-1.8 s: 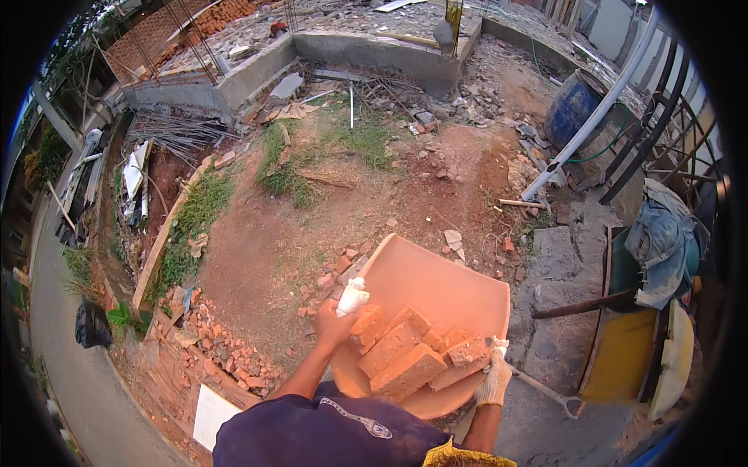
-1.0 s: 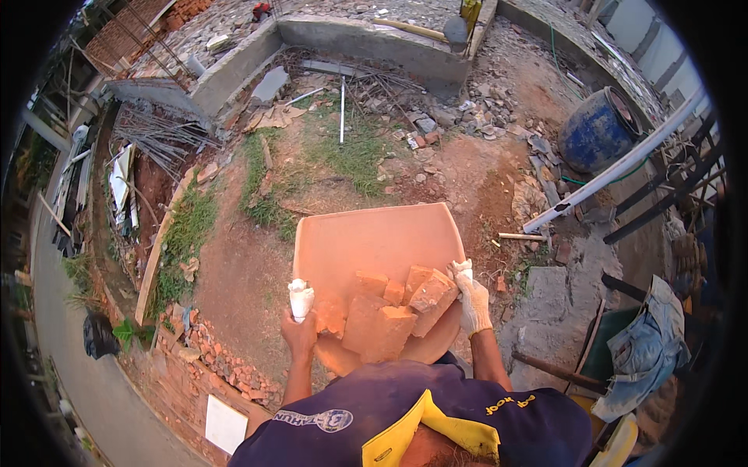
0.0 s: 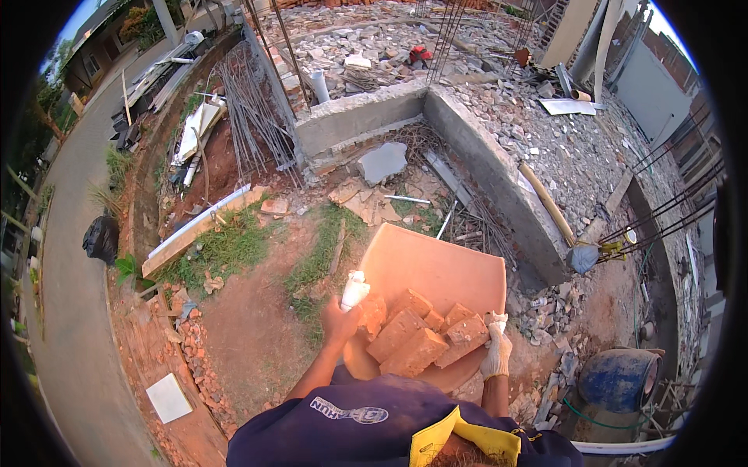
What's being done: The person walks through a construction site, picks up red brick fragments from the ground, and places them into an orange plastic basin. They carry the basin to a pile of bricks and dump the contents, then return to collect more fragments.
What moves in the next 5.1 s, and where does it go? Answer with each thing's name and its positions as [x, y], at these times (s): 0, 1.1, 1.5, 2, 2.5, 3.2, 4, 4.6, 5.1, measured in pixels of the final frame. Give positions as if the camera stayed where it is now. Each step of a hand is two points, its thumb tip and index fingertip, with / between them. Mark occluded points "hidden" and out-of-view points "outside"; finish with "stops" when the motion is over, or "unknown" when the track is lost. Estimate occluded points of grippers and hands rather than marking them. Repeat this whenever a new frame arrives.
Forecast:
orange plastic basin: [428, 304] [405, 111] [394, 79] [372, 42] [379, 18] outside outside outside outside
load of red brick fragments: [418, 333] [401, 127] [394, 88] [378, 48] [380, 20] outside outside outside outside
left hand: [358, 306]/[345, 304] [349, 111]/[339, 114] [349, 87]/[342, 92] [335, 59]/[329, 62] [346, 22]/[340, 25] outside outside outside outside
right hand: [493, 323]/[490, 328] [464, 122]/[460, 128] [442, 77]/[440, 83] [415, 32]/[415, 37] [418, 17]/[417, 20] outside outside outside outside

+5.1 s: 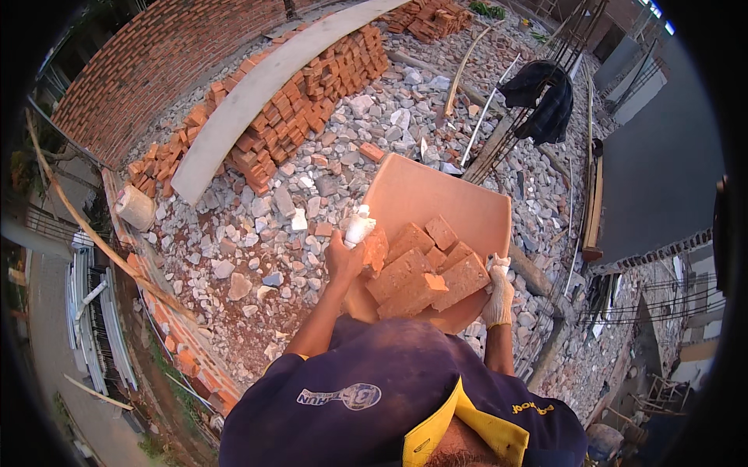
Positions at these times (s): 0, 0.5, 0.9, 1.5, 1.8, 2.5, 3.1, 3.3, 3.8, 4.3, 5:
orange plastic basin: [429, 243] [433, 162] [418, 121] [405, 70] [407, 61] [420, 37] [426, 28] [422, 25] [417, 35] [410, 60] [409, 62]
load of red brick fragments: [418, 269] [427, 195] [411, 156] [404, 99] [405, 88] [415, 59] [427, 47] [422, 43] [419, 51] [411, 72] [397, 68]
left hand: [363, 242]/[348, 238] [382, 152]/[371, 149] [369, 114]/[357, 112] [365, 67]/[357, 69] [370, 56]/[363, 58] [394, 27]/[386, 27] [403, 24]/[397, 26] [399, 21]/[393, 23] [392, 31]/[389, 37] [384, 58]/[380, 64] [377, 58]/[373, 64]
right hand: [495, 269]/[491, 265] [491, 197]/[490, 196] [471, 147]/[469, 148] [449, 80]/[448, 84] [447, 71]/[445, 75] [452, 51]/[451, 53] [455, 32]/[455, 36] [450, 27]/[449, 31] [441, 32]/[440, 37] [422, 52]/[424, 56] [416, 56]/[419, 57]

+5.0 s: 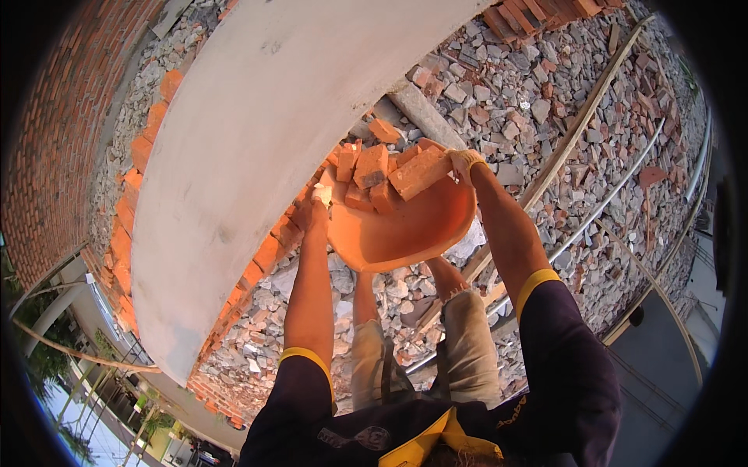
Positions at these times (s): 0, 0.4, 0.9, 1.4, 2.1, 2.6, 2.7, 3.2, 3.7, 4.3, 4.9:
orange plastic basin: [400, 216] [400, 236] [406, 292] [323, 331] [347, 421] [373, 414] [365, 413] [345, 414] [356, 453] [354, 453] [357, 447]
load of red brick fragments: [383, 173] [379, 145] [379, 145] [379, 145] hidden hidden hidden hidden hidden hidden hidden
left hand: [316, 194]/[310, 206] [307, 224]/[314, 230] [327, 312]/[332, 319] [307, 357]/[303, 357] [356, 425]/[366, 430] [380, 425]/[393, 429] [376, 425]/[389, 427] [355, 421]/[365, 418] [365, 455]/[374, 458] [363, 460]/[369, 458] [361, 451]/[366, 448]
right hand: [445, 157]/[450, 167] [457, 185]/[458, 198] [468, 220]/[471, 229] [377, 228]/[388, 223] [239, 285]/[248, 275] [213, 385]/[214, 380] [223, 406]/[223, 402] [247, 447]/[247, 443] [255, 405]/[253, 399] outside outside

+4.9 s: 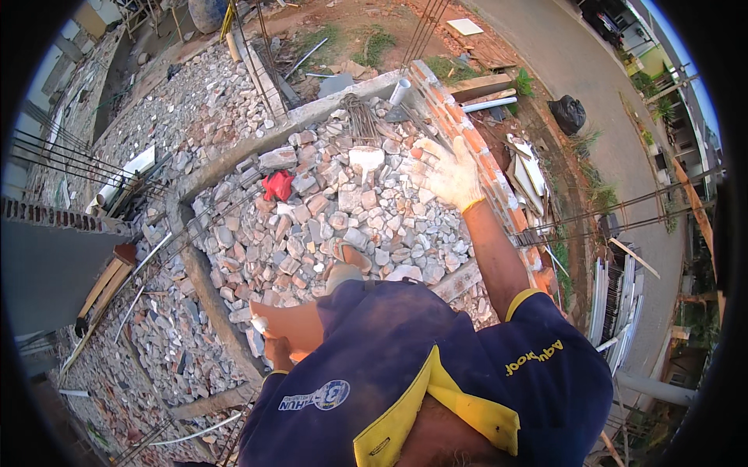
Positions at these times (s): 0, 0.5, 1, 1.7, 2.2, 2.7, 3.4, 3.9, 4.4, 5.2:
orange plastic basin: [292, 327] [263, 230] [255, 222] [274, 128] [278, 96] [285, 63] [293, 34] outside outside outside
left hand: [281, 339]/[273, 340] [239, 247]/[220, 242] [233, 214]/[224, 221] [261, 125]/[251, 128] [271, 96]/[265, 99] [278, 82]/[272, 84] [289, 27]/[285, 27] outside outside outside
right hand: [462, 137]/[422, 143] [412, 74]/[382, 79] [453, 150]/[456, 148] [412, 51]/[410, 58] [389, 25]/[386, 31] [387, 24]/[390, 30] [379, 15]/[379, 19] [381, 33]/[383, 38] outside outside

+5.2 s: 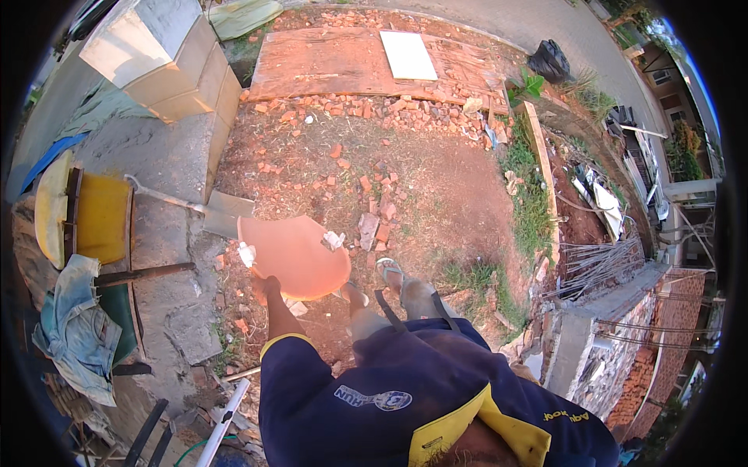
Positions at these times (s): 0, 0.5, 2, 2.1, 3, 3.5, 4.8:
left hand: [269, 280]/[258, 281] [254, 285]/[248, 289] [345, 152]/[332, 148] [340, 150]/[327, 145] [222, 144]/[222, 147] [188, 97]/[179, 98] outside
right hand: [507, 366]/[510, 367] [474, 320]/[476, 321] [497, 182]/[495, 186] [496, 177]/[495, 181] [403, 142]/[407, 147] [406, 187]/[409, 190] [302, 139]/[303, 143]

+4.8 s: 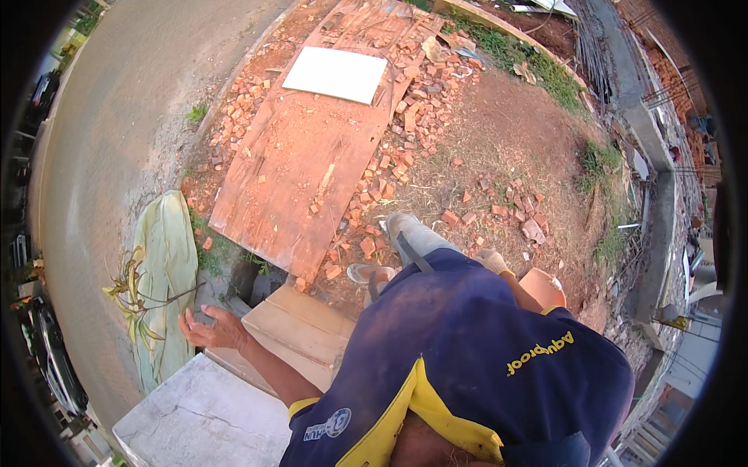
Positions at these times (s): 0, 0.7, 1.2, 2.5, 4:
metal shovel: [441, 385] [441, 385] [441, 385] [436, 377] [446, 257]
left hand: [200, 308]/[187, 310] [291, 133]/[284, 119] [405, 141]/[409, 130] [309, 268]/[309, 257] [444, 233]/[445, 239]
right hand: [475, 262]/[473, 262] [465, 317]/[462, 320] [407, 407]/[408, 411] [425, 387]/[427, 388] [438, 254]/[436, 250]

